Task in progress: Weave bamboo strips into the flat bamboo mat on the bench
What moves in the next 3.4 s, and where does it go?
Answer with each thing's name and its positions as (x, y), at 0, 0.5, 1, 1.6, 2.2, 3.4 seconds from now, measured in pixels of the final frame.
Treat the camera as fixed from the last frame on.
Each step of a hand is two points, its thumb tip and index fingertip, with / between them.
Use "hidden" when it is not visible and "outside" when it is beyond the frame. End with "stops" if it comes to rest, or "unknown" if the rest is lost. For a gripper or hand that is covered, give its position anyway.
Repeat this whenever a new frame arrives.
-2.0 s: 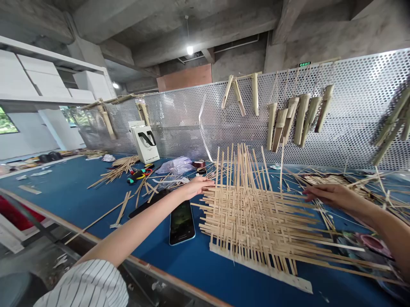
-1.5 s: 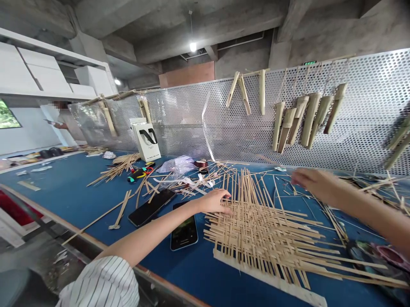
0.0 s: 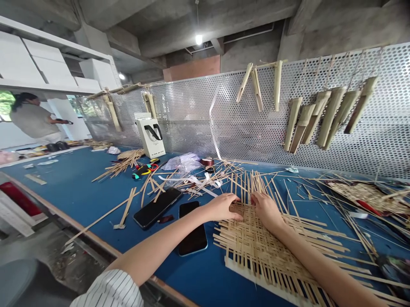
left hand: (245, 221)/(243, 202) (246, 223)/(245, 204) (246, 222)/(244, 203) (243, 215)/(239, 197) (231, 199)/(230, 195) (233, 194)/(231, 191)
right hand: (256, 198)/(253, 205) (267, 185)/(264, 190) (273, 211)/(271, 211) (271, 205)/(273, 201) (304, 213)/(305, 212) (311, 213)/(309, 212)

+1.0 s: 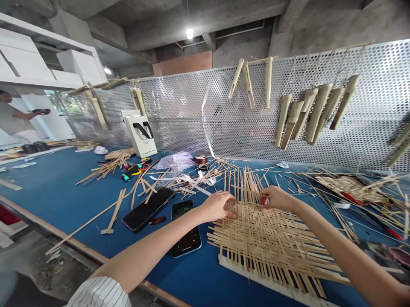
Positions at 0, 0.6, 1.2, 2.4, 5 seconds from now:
woven bamboo mat: (260, 234) (258, 232) (256, 229) (258, 227) (260, 222)
left hand: (239, 219)/(237, 201) (236, 212)/(232, 195) (224, 197)/(223, 193) (226, 192)/(224, 189) unknown
right hand: (265, 207)/(263, 206) (263, 201)/(265, 197) (294, 207)/(295, 206) (301, 207)/(299, 206) (320, 195)/(311, 194)

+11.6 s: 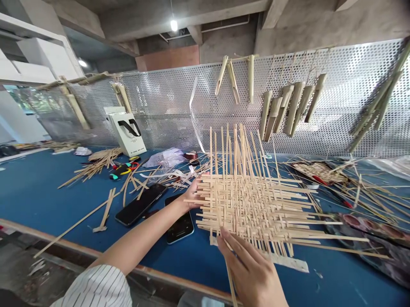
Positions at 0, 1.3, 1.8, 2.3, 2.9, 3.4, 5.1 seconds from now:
thin bamboo strip: (229, 271) hidden hidden (274, 228) (232, 215) (230, 226) hidden
left hand: (209, 174)/(207, 184) (208, 175)/(213, 179) (207, 175)/(210, 178) (208, 177)/(213, 176) (207, 176)/(211, 181) stops

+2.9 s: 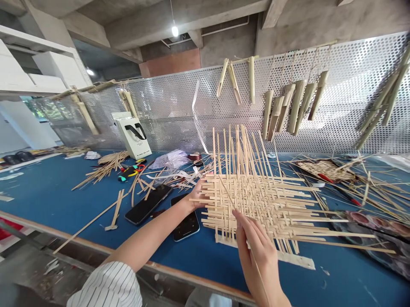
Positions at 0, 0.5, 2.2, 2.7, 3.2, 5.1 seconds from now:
thin bamboo strip: (236, 211) (234, 222) hidden hidden hidden hidden
right hand: (240, 231)/(232, 212) (243, 247)/(234, 226) unknown

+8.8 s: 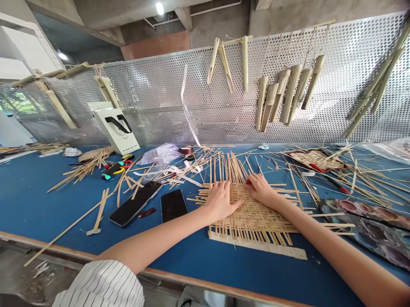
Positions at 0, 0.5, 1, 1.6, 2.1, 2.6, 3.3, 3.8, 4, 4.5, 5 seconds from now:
left hand: (244, 200)/(233, 182) (239, 195)/(231, 180) (184, 192)/(190, 187) (174, 193)/(178, 185) (157, 252)/(173, 245) (151, 211)/(159, 207) (153, 209)/(150, 211) (150, 208)/(150, 206) stops
right hand: (247, 184)/(247, 186) (265, 174)/(266, 169) (278, 173)/(285, 169) (275, 176)/(281, 172) unknown

